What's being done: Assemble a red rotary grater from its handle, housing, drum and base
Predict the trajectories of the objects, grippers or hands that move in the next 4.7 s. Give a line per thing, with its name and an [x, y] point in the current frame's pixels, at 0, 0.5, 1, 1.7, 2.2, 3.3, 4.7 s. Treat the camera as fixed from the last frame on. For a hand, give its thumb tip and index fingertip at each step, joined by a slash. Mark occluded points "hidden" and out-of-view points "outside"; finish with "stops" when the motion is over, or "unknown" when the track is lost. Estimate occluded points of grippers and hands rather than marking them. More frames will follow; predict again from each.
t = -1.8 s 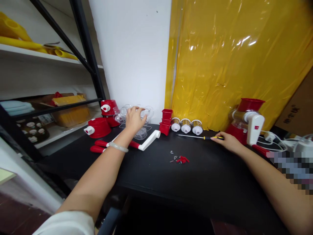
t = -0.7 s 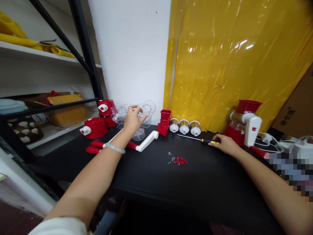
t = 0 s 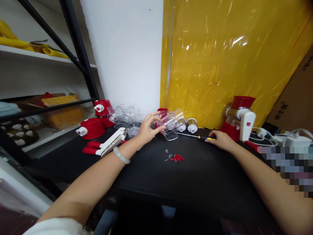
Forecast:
clear plastic grater housing: [171, 123] [172, 130] stops
clear round plastic cap: [134, 130] [134, 130] [135, 131] [137, 132] [138, 115] [152, 111] [162, 123]
left hand: [164, 128]/[161, 122] [165, 130]/[164, 124] [157, 123]/[158, 112] [141, 128]/[144, 127] [148, 110]/[150, 110] [157, 123]/[161, 119] [167, 136]/[163, 116]
right hand: [206, 140]/[210, 138] [207, 140]/[210, 137] [207, 139]/[210, 137] [207, 139]/[210, 137] [207, 128]/[209, 123] [153, 104]/[152, 102] [165, 127]/[163, 117]

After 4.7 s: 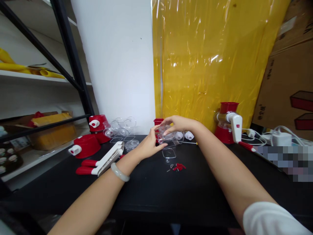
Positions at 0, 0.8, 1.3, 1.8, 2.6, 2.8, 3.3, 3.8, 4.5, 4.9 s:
clear round plastic cap: [161, 133] [161, 133] [161, 133] [161, 133] [162, 133] [163, 133] [165, 134] [166, 134] [170, 138] [170, 138]
left hand: [166, 145]/[160, 126] [166, 145]/[162, 129] [166, 145]/[162, 128] [166, 145]/[163, 129] [169, 146]/[161, 126] [169, 146]/[163, 127] [167, 141]/[165, 128] [165, 141]/[167, 128] [169, 158]/[166, 156] [169, 163]/[167, 160]
right hand: [164, 136]/[160, 127] [162, 133]/[160, 128] [162, 134]/[160, 128] [162, 133]/[161, 129] [160, 135]/[160, 124] [162, 135]/[161, 125] [169, 133]/[161, 125] [172, 132]/[162, 125] [196, 133]/[195, 133] [204, 146]/[204, 142]

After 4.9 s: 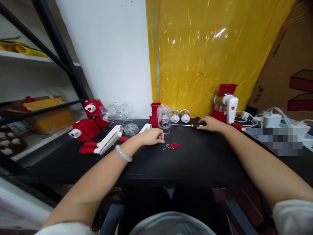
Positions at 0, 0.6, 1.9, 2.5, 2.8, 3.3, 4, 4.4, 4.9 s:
small metal screw: hidden [165, 140] [164, 129] [163, 126] stops
left hand: [164, 142]/[163, 140] [163, 141]/[163, 139] [164, 131]/[161, 127] [163, 126]/[160, 124] stops

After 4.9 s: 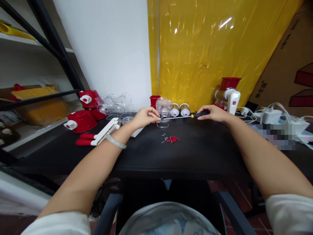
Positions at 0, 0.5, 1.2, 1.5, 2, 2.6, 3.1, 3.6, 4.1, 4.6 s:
clear plastic grater housing: [164, 111] [164, 111] [163, 111] [164, 111] [164, 111] [158, 115] [157, 121] stops
black and yellow screwdriver: [192, 116] [192, 116] [202, 109] [206, 105] [208, 99] [208, 102] [203, 106] [201, 107] stops
small metal screw: [161, 119] [162, 119] [172, 111] [174, 104] [176, 97] [178, 105] [179, 112] [178, 114] [175, 114] [171, 115]
left hand: [161, 119]/[158, 117] [161, 119]/[158, 117] [166, 120]/[157, 97] [172, 122]/[161, 101] [170, 119]/[160, 103] [159, 120]/[162, 100] [161, 124]/[167, 109] [163, 123]/[166, 109] stops
right hand: [198, 119]/[197, 114] [198, 119]/[197, 115] [210, 109]/[209, 106] [215, 104]/[215, 103] [218, 98]/[220, 98] [218, 95]/[221, 97] [212, 96]/[216, 99] [210, 97]/[214, 99] [209, 97]/[214, 99] [207, 97]/[212, 99]

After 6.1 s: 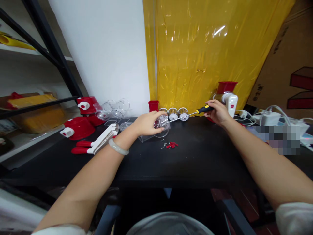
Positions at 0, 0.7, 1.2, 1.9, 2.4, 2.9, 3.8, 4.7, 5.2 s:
left hand: [163, 129]/[166, 115] [163, 129]/[166, 116] [162, 129]/[166, 112] [163, 129]/[166, 113] [163, 129]/[167, 114] [163, 128]/[167, 114] [164, 127]/[166, 112] [165, 123]/[166, 113] [165, 123]/[167, 113]
right hand: [207, 104]/[209, 104] [210, 101]/[208, 103] [215, 97]/[210, 104] [214, 100]/[209, 104] [213, 98]/[210, 105] [212, 100]/[210, 104] [211, 100]/[210, 106] [217, 98]/[211, 106] [214, 98]/[209, 103]

